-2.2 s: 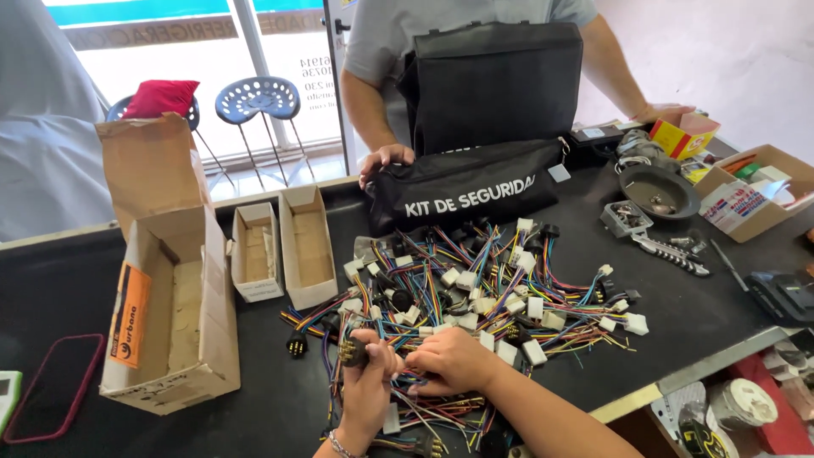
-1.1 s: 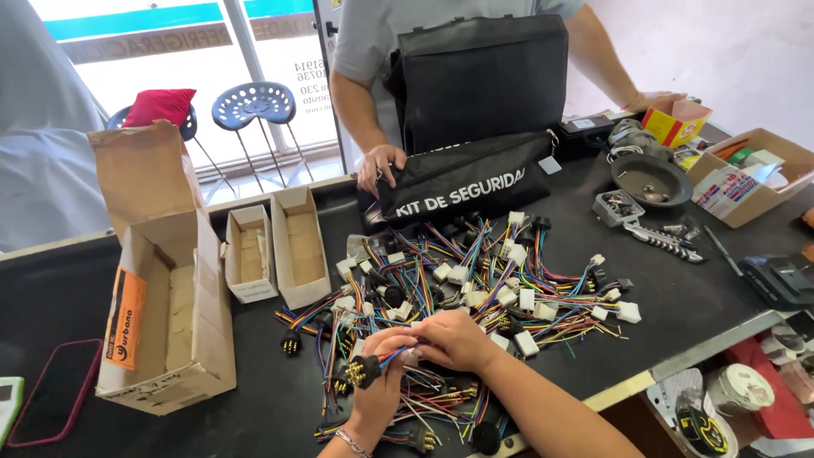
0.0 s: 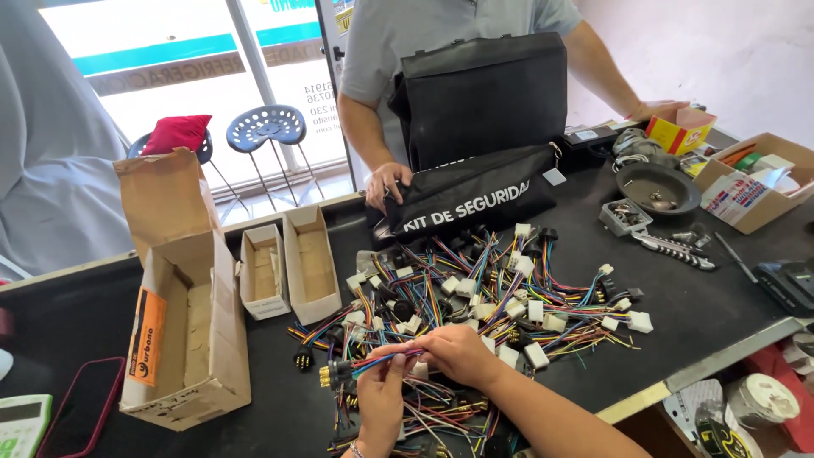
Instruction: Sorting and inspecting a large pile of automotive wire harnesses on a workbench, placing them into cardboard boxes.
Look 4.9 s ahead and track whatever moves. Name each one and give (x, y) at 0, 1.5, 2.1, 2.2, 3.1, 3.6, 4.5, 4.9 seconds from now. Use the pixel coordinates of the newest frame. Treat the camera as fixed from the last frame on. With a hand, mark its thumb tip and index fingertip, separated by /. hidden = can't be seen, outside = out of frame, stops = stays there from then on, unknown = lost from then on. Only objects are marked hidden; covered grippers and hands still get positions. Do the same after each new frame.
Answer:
black round pin plug with yellow, blue and purple wires: (342, 371) (403, 318) (413, 317) (423, 321) (395, 379) (285, 398) hidden hidden
left hand: (400, 353)/(410, 349) (418, 354)/(414, 369) (417, 362)/(426, 352) (419, 364)/(430, 357) (350, 409)/(362, 395) (270, 445)/(272, 442) (319, 382)/(292, 340) (304, 361)/(289, 338)
right hand: (422, 356)/(414, 344) (523, 265)/(543, 242) (468, 310)/(460, 302) (467, 312)/(459, 306) (481, 340)/(477, 320) (484, 339)/(478, 334) (478, 349)/(474, 341) (477, 351)/(472, 342)

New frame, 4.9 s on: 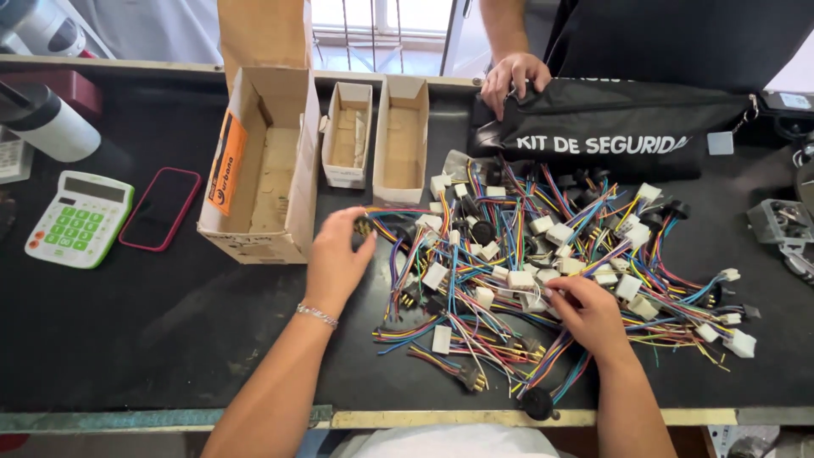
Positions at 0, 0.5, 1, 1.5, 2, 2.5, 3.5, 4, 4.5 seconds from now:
black round pin plug with blue, red and yellow wires: (364, 228) (360, 226) (494, 324) (464, 311) (419, 297) (406, 257) (403, 256) (345, 264) (319, 275)
left hand: (371, 239)/(364, 211) (373, 234)/(357, 207) (500, 339)/(510, 309) (452, 310)/(478, 299) (411, 312)/(430, 278) (395, 264)/(423, 304) (390, 263)/(418, 302) (338, 297)/(334, 273) (330, 302)/(331, 280)
right hand: (545, 294)/(544, 284) (551, 284)/(552, 265) (465, 295)/(460, 290) (460, 301)/(457, 295) (452, 309)/(456, 300) (453, 312)/(461, 310) (451, 319)/(455, 313) (467, 277)/(461, 268) (462, 286)/(461, 282)

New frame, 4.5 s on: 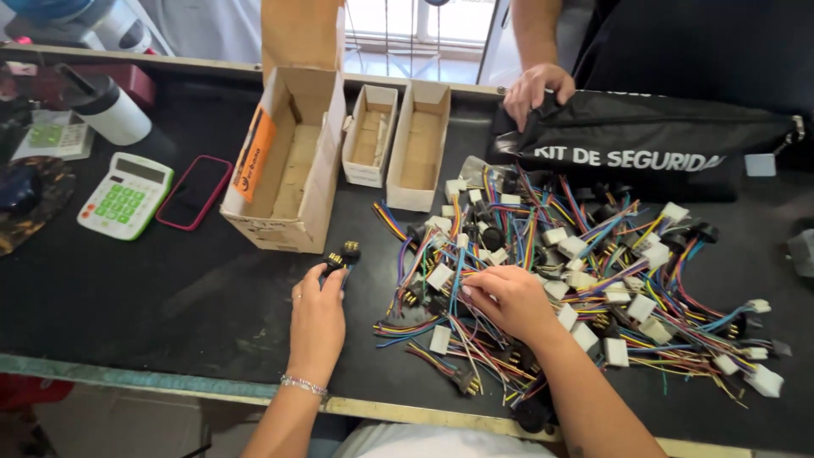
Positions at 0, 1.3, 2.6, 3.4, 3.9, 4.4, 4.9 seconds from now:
black round pin plug with yellow, blue and purple wires: (350, 254) (350, 254) (350, 254) (350, 254) (350, 254) (354, 251) (379, 260)
black round socket with multicolored wires: (415, 234) (415, 235) (469, 313) (464, 312) (468, 325) (533, 274) (520, 285)
left hand: (339, 293)/(342, 272) (413, 242)/(415, 222) (470, 319)/(459, 301) (465, 328)/(468, 296) (462, 341)/(472, 304) (371, 269)/(346, 243) (384, 265)/(380, 244)
right hand: (467, 291)/(466, 286) (488, 288)/(510, 269) (476, 332)/(468, 303) (471, 322)/(472, 336) (489, 316)/(487, 327) (514, 295)/(502, 308) (505, 302)/(493, 312)

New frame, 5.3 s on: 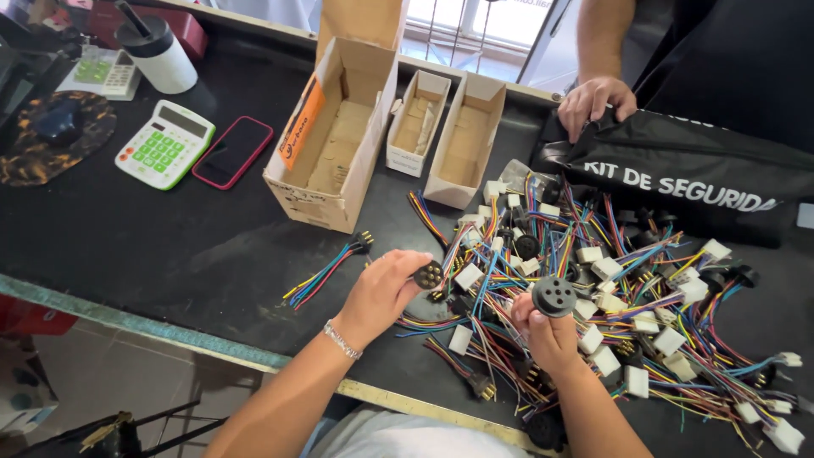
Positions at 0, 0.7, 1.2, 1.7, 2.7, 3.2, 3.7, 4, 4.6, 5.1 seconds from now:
black round pin plug with yellow, blue and purple wires: (426, 275) (358, 258) stops
black round socket with multicolored wires: (553, 296) (572, 287) (665, 253) (652, 248) (604, 278) (576, 289) (617, 282) (778, 364) outside outside
black round pin plug with multicolored wires: (438, 293) (438, 293) (438, 293) (428, 285) (485, 271) (530, 276) (569, 259) (744, 324) outside outside
black round socket with multicolored wires: hidden hidden hidden hidden hidden outside outside outside outside (806, 379)
left hand: (426, 280)/(429, 256) (353, 271)/(351, 248) (392, 287)/(397, 265) (442, 297)/(438, 258) (476, 289)/(473, 253) (519, 293)/(517, 259) (500, 289)/(494, 252) (510, 319)/(518, 290) (517, 318)/(526, 299) (521, 323)/(531, 305)
right hand: (538, 309)/(516, 320) (536, 305)/(513, 313) (613, 277)/(576, 286) (621, 270)/(585, 279) (557, 301)/(518, 293) (525, 305)/(503, 304) (554, 305)/(544, 297) (720, 395)/(719, 388) outside (756, 379)/(772, 367)

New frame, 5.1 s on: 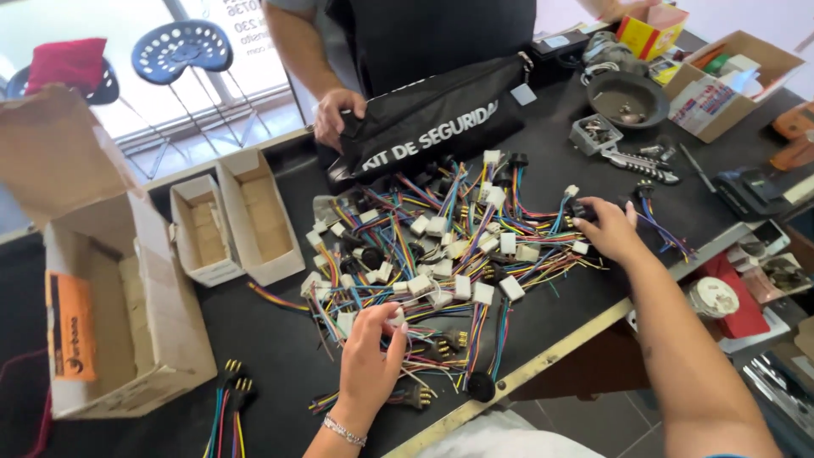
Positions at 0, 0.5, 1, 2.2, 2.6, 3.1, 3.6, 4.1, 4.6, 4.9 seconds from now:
black round socket with multicolored wires: (581, 210) (548, 217) (475, 303) (410, 359) (377, 366) (234, 397) (224, 405) (222, 392) stops
black round pin plug with red, blue and orange wires: hidden hidden hidden hidden hidden hidden hidden (531, 269) (459, 387) (446, 389)
left hand: (402, 328)/(399, 308) (403, 329)/(400, 309) (432, 353)/(417, 314) (403, 347)/(412, 320) (385, 341)/(379, 321) (224, 421)/(209, 403) (241, 434)/(211, 413) (296, 392)/(269, 368) (415, 394)/(404, 395) (391, 402)/(397, 390)
right hand: (577, 220)/(579, 204) (554, 233)/(571, 205) (498, 327)/(506, 295) (567, 221)/(567, 212) (588, 213)/(588, 233) unknown

